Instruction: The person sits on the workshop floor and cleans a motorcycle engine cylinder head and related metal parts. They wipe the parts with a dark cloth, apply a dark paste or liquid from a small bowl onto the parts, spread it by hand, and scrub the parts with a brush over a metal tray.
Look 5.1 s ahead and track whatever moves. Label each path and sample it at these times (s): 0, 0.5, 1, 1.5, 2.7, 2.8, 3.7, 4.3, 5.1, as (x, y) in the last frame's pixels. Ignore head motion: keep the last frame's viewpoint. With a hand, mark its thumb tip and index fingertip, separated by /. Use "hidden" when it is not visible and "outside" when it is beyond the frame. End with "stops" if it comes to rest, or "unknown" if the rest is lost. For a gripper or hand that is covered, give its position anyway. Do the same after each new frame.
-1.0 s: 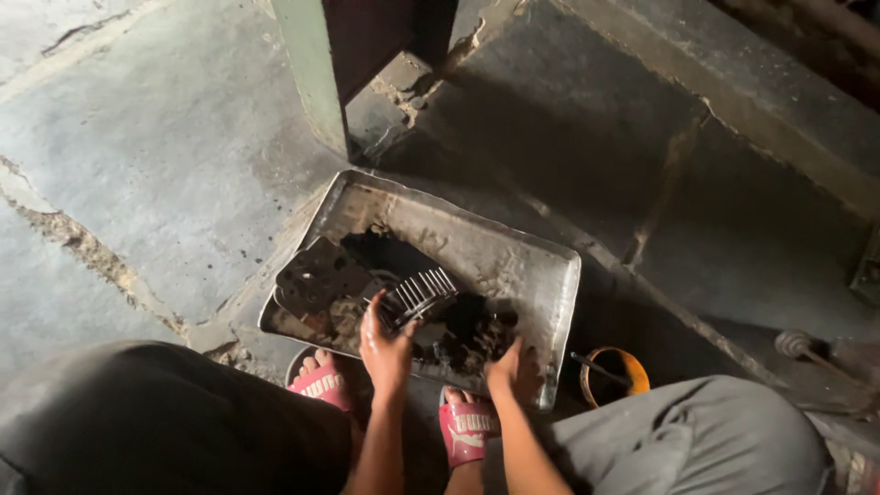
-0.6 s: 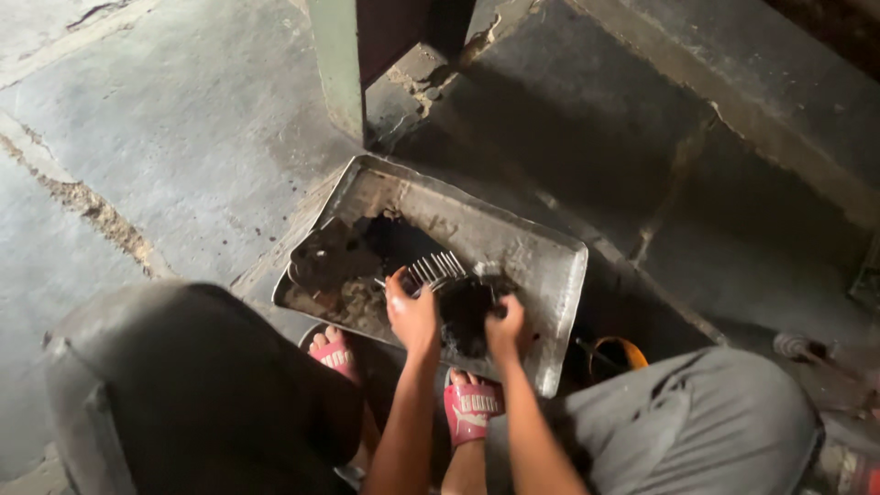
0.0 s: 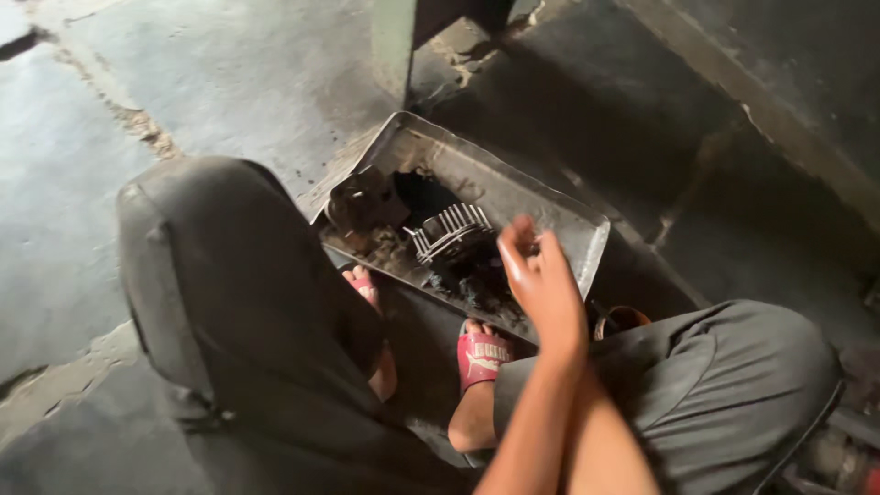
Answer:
small cleaning brush: (530, 241) (544, 231) (507, 208) (518, 280) (542, 239) (546, 250) (515, 280) (539, 278) (531, 286)
left hand: (521, 237)/(498, 223) (495, 283)/(483, 277) (436, 294)/(434, 295) (428, 272)/(396, 281) (474, 272)/(455, 212) (475, 273)/(455, 214) (442, 270)/(448, 212) (446, 268)/(457, 212) (441, 263)/(457, 211)
right hand: (517, 239)/(532, 242) (553, 225)/(564, 209) (525, 206)/(520, 194) (497, 285)/(506, 278) (529, 238)/(526, 242) (530, 243)/(524, 247) (503, 268)/(501, 269) (513, 273)/(515, 274) (507, 274)/(507, 280)

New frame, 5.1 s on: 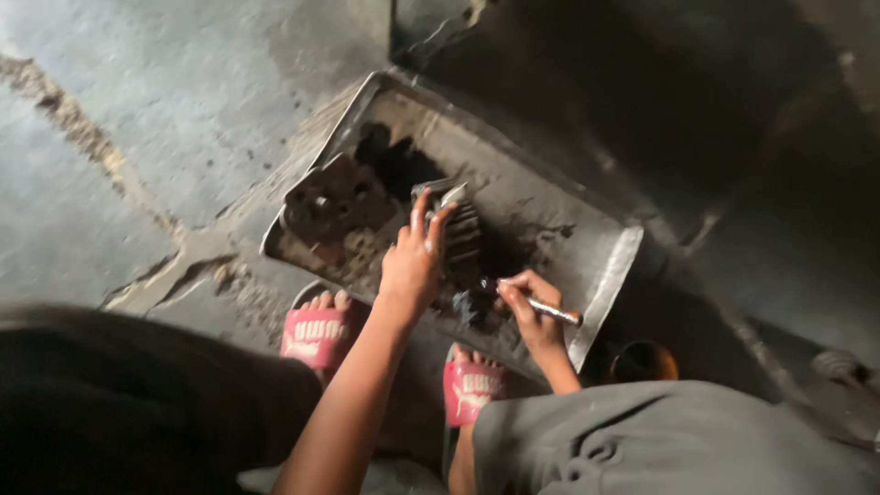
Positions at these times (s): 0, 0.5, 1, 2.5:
small cleaning brush: (531, 301) (524, 320) (527, 322) (535, 228)
left hand: (427, 260)/(449, 201) (444, 279)/(447, 204) (431, 265)/(444, 200) (433, 232)/(447, 182)
right hand: (504, 285)/(504, 289) (497, 300)/(499, 299) (500, 301)/(503, 306) (518, 225)/(519, 229)

